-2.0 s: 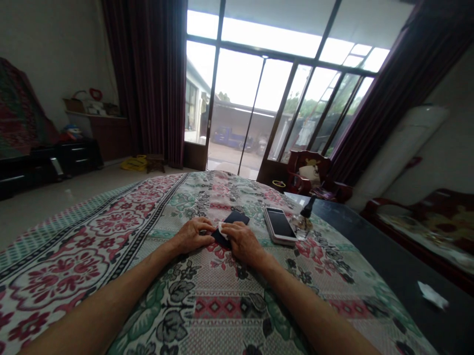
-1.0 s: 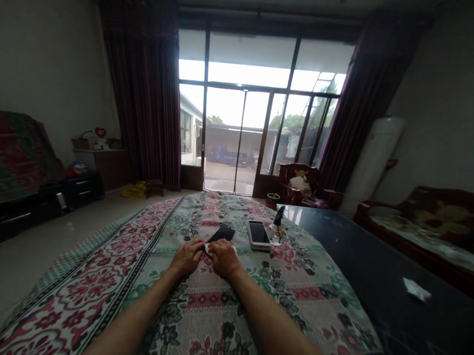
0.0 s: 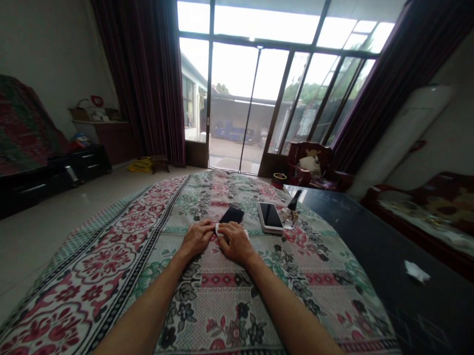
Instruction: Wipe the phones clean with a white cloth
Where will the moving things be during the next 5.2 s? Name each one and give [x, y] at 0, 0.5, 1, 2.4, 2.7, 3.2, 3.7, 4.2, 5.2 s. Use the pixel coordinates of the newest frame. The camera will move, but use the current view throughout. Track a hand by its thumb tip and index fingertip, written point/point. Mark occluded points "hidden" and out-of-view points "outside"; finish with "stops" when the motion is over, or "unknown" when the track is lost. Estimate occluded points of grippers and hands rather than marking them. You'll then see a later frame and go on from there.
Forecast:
dark smartphone with red edges: [230, 220] [229, 221] [229, 222] [224, 227] [220, 230] [224, 227] [223, 227] [224, 226] [226, 223]
small white cloth: [218, 229] [218, 231] [232, 224] [232, 213] [234, 220] [221, 223] [230, 215] [221, 221] [211, 232]
left hand: [212, 232]/[219, 229] [212, 233]/[218, 232] [220, 238]/[218, 232] [219, 242]/[219, 225] [212, 244]/[211, 224] [217, 244]/[212, 228] [219, 242]/[211, 228] [219, 242]/[211, 227] [206, 232]/[214, 231]
right hand: [220, 238]/[216, 234] [221, 240]/[217, 241] [237, 230]/[228, 226] [235, 217]/[230, 217] [235, 225]/[231, 223] [223, 228]/[219, 229] [231, 217]/[228, 219] [223, 225]/[219, 227] [218, 235]/[211, 241]

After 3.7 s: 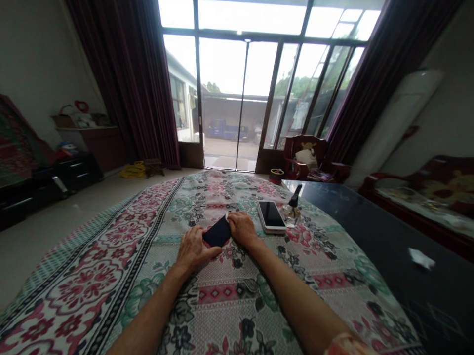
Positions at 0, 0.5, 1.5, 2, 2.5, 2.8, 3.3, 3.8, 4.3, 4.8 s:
small white cloth: [227, 217] [218, 225] [208, 238] [216, 233] [209, 243] [217, 243] [227, 216] [229, 215] [225, 215] [230, 213]
left hand: [217, 248]/[208, 233] [217, 248]/[208, 232] [203, 238]/[211, 237] [202, 237]/[211, 233] [202, 238]/[211, 236] [203, 237]/[212, 234] [203, 237]/[211, 235] [210, 244]/[212, 231] [218, 247]/[220, 239] [218, 248]/[221, 242]
right hand: [229, 220]/[225, 222] [221, 229]/[217, 232] [215, 241]/[208, 248] [225, 231]/[218, 236] [220, 247]/[212, 253] [226, 249]/[218, 254] [231, 219]/[223, 220] [232, 214]/[225, 215] [227, 214]/[220, 216] [233, 213]/[227, 212]

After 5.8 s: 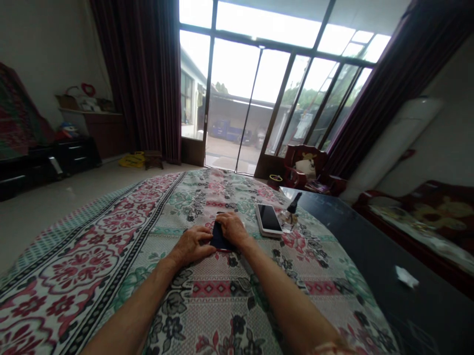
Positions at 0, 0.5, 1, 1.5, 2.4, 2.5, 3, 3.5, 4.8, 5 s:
small white cloth: [218, 217] [216, 235] [222, 214] [228, 217] [223, 227] [223, 220] [219, 218] [215, 233] [213, 249] [214, 247]
right hand: [222, 223]/[213, 223] [223, 246]/[212, 242] [227, 217]/[219, 219] [234, 222]/[225, 221] [229, 234]/[218, 233] [229, 226]/[219, 226] [223, 220]/[215, 221] [221, 238]/[209, 238] [222, 257]/[211, 259] [223, 256]/[213, 259]

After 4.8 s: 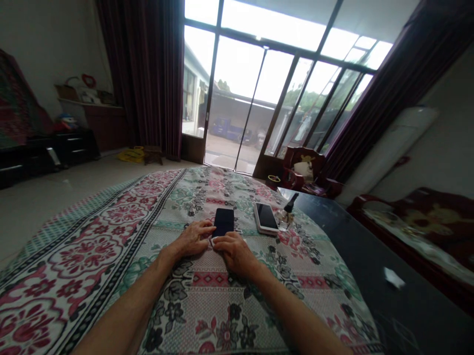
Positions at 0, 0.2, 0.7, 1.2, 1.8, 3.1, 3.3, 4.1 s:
small white cloth: [213, 243] [213, 241] [225, 212] [228, 218] [223, 243] [219, 224] [213, 227] [213, 220]
left hand: [205, 241]/[216, 229] [206, 237]/[217, 230] [214, 238]/[216, 229] [215, 244]/[217, 229] [215, 244]/[216, 230] [207, 232]/[208, 226] [206, 230]/[205, 229] [209, 236]/[207, 225]
right hand: [221, 251]/[210, 252] [222, 250]/[212, 252] [233, 217]/[223, 217] [234, 224]/[225, 223] [232, 251]/[220, 252] [225, 231]/[215, 230] [221, 234]/[210, 233] [216, 225]/[207, 224]

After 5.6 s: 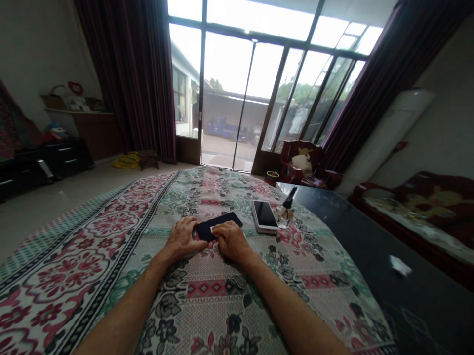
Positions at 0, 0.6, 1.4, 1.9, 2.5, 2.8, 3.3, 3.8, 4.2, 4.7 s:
small white cloth: [213, 230] [223, 220] [228, 216] [207, 224] [218, 220] [203, 227] [231, 216] [224, 218] [229, 219] [229, 217]
right hand: [219, 236]/[210, 236] [225, 226]/[218, 224] [230, 225]/[225, 220] [208, 235]/[202, 232] [220, 227]/[214, 226] [205, 239]/[199, 234] [235, 221]/[227, 220] [228, 229]/[221, 225] [232, 228]/[226, 224] [233, 222]/[226, 217]

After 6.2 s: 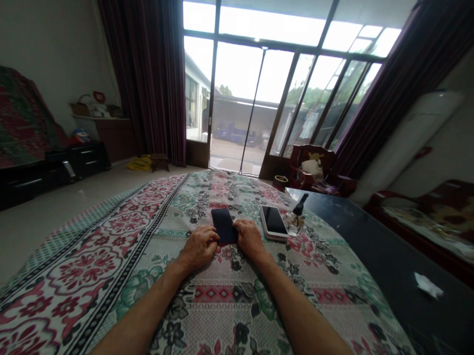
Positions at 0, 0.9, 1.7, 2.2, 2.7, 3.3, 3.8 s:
dark smartphone with red edges: [224, 226] [221, 233] [210, 221] [208, 217] [208, 221] stops
small white cloth: [235, 223] [241, 218] [237, 211] [224, 215] [233, 211] [235, 211] [229, 210]
left hand: [214, 242]/[220, 242] [219, 251]/[234, 229] [215, 229]/[222, 213] [217, 224]/[222, 212] [218, 222]/[225, 216] stops
right hand: [241, 230]/[231, 226] [247, 227]/[236, 220] [245, 221]/[236, 210] [234, 226]/[221, 216] [241, 220]/[229, 209] stops

